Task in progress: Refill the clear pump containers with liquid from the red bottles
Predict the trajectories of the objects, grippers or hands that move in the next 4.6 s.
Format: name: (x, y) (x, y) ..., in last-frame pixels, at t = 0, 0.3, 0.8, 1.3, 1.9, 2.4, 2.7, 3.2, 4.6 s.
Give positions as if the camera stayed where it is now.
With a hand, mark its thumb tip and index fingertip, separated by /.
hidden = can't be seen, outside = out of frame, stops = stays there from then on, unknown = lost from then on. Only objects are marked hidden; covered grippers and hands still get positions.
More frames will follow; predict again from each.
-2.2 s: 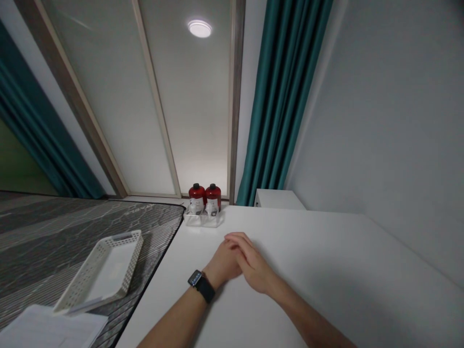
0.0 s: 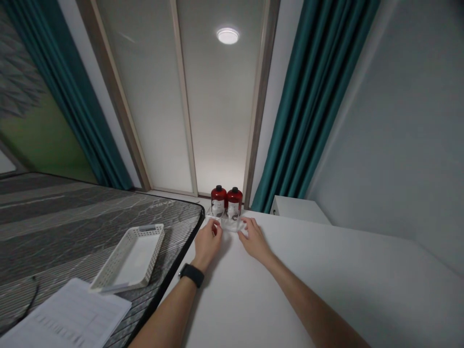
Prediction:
clear square container: (233, 224) (232, 223) (232, 224) (231, 223) (252, 246) (255, 258) (241, 240) (219, 224) (256, 249)
red bottle with white label: (234, 202) (234, 202) (234, 202) (234, 202) (234, 202) (234, 202) (234, 202) (234, 202) (291, 253)
black bottle cap: (235, 189) (235, 189) (235, 189) (235, 189) (235, 189) (235, 189) (235, 189) (235, 189) (296, 234)
white pump head with tube: (233, 212) (232, 211) (232, 211) (231, 212) (253, 235) (254, 246) (239, 229) (217, 212) (255, 236)
left hand: (218, 227)/(220, 227) (217, 227)/(218, 225) (218, 228)/(219, 225) (219, 228)/(220, 224) (248, 252)/(249, 233) (245, 264)/(251, 249) (231, 246)/(234, 232) (216, 226)/(211, 217) (250, 252)/(252, 238)
right hand: (241, 232)/(238, 220) (231, 225)/(233, 213) (232, 224)/(234, 215) (231, 225)/(234, 215) (254, 253)/(256, 241) (274, 270)/(262, 249) (253, 228)/(251, 217) (231, 199)/(238, 189) (288, 249)/(292, 233)

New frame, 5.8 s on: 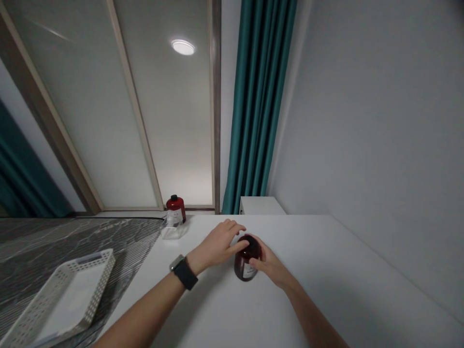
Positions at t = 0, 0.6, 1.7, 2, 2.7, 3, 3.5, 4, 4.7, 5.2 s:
black bottle cap: (246, 239) hidden (250, 239) (249, 238) (249, 238) (248, 238) (248, 236) (208, 230) (192, 249) (193, 248)
left hand: (247, 243)/(248, 236) (258, 245)/(251, 244) (241, 244)/(250, 234) (239, 242)/(248, 234) (239, 240)/(247, 235) (241, 240)/(249, 237) (246, 240)/(251, 234) (207, 231)/(205, 220) (192, 254)/(197, 249) (189, 242)/(193, 237)

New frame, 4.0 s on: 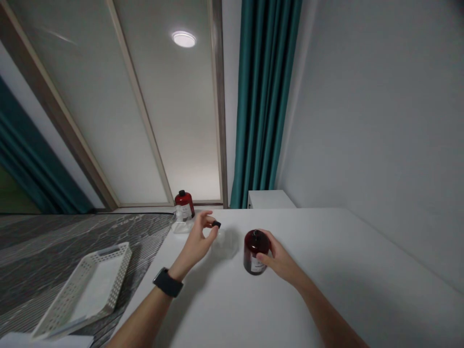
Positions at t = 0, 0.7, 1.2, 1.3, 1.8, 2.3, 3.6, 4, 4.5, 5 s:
clear square container: (225, 244) (225, 244) (225, 244) (225, 244) (222, 246) (219, 250) (231, 261) stops
red bottle with white label: (256, 252) (255, 253) (255, 252) (256, 252) (254, 240) stops
black bottle cap: (217, 224) (202, 243) stops
white pump head with tube: (225, 233) (225, 233) (225, 233) (225, 233) (224, 236) (227, 241) (255, 260) (254, 259) stops
left hand: (216, 225)/(214, 214) (202, 247)/(207, 242) (198, 235)/(202, 231) (209, 240)/(210, 228) (223, 251)/(222, 234) (226, 256)/(220, 231) (241, 276)/(235, 248) stops
right hand: (255, 254)/(255, 232) (256, 253)/(255, 233) (255, 254)/(255, 233) (255, 252)/(256, 231) (254, 238)/(257, 222) (265, 250)/(260, 237) (250, 266)/(249, 242) (247, 263)/(247, 245) (245, 269)/(244, 247) (250, 266)/(244, 246)

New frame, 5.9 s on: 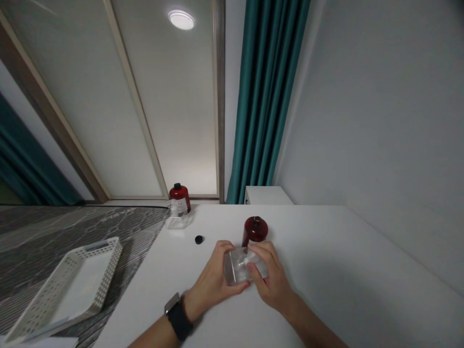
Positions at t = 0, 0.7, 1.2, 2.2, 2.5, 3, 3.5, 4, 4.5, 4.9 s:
clear square container: (237, 266) (239, 266) (238, 265) (228, 254) (230, 258) (231, 260) (231, 260) (232, 261) (232, 259) (228, 252)
white pump head with tube: (254, 258) (267, 249) (268, 251) (286, 235) (286, 235) (285, 236) (290, 241) (289, 240) (285, 238) (285, 238)
left hand: (245, 280)/(237, 252) (241, 280)/(235, 251) (241, 280)/(234, 251) (227, 262)/(224, 241) (228, 266)/(228, 244) (229, 267)/(229, 245) (229, 269)/(229, 247) (230, 269)/(230, 248) (230, 268)/(230, 248) (227, 262)/(225, 242)
right hand: (252, 263)/(247, 247) (267, 253)/(268, 236) (268, 253)/(268, 238) (282, 232)/(282, 231) (282, 236)/(283, 234) (282, 240)/(282, 230) (287, 246)/(281, 234) (285, 245)/(281, 233) (291, 234)/(289, 223) (257, 224)/(261, 213)

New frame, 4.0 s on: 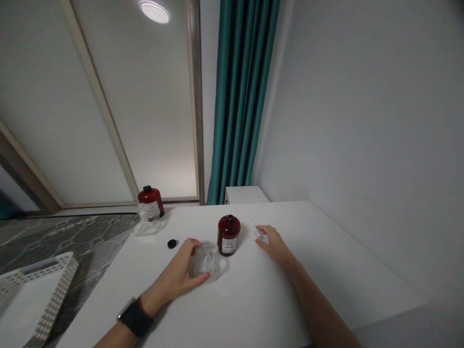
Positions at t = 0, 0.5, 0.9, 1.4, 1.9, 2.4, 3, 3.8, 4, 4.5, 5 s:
clear square container: (204, 262) (205, 260) (200, 254) (203, 255) (201, 254) (202, 254) (202, 255) (197, 252) (193, 250) (195, 255) (196, 259)
red bottle with white label: (228, 236) (228, 236) (228, 236) (228, 239) (228, 241) (227, 241) (228, 240) (224, 249) (222, 251) stops
left hand: (202, 271)/(203, 249) (203, 270)/(203, 250) (200, 264)/(198, 244) (201, 265)/(199, 245) (200, 264)/(196, 248) (201, 265)/(197, 247) (201, 267)/(197, 247) (204, 260)/(194, 238) (200, 259)/(191, 236) (202, 264)/(193, 237) (204, 272)/(196, 242)
right hand: (258, 240)/(255, 229) (262, 229)/(261, 219) (229, 223)/(233, 212) (228, 230)/(230, 218) (221, 239)/(232, 219) (220, 240)/(226, 218) (217, 244)/(239, 215) (215, 251)/(225, 226) (213, 256)/(222, 226) (213, 261)/(221, 227) (216, 266)/(216, 231)

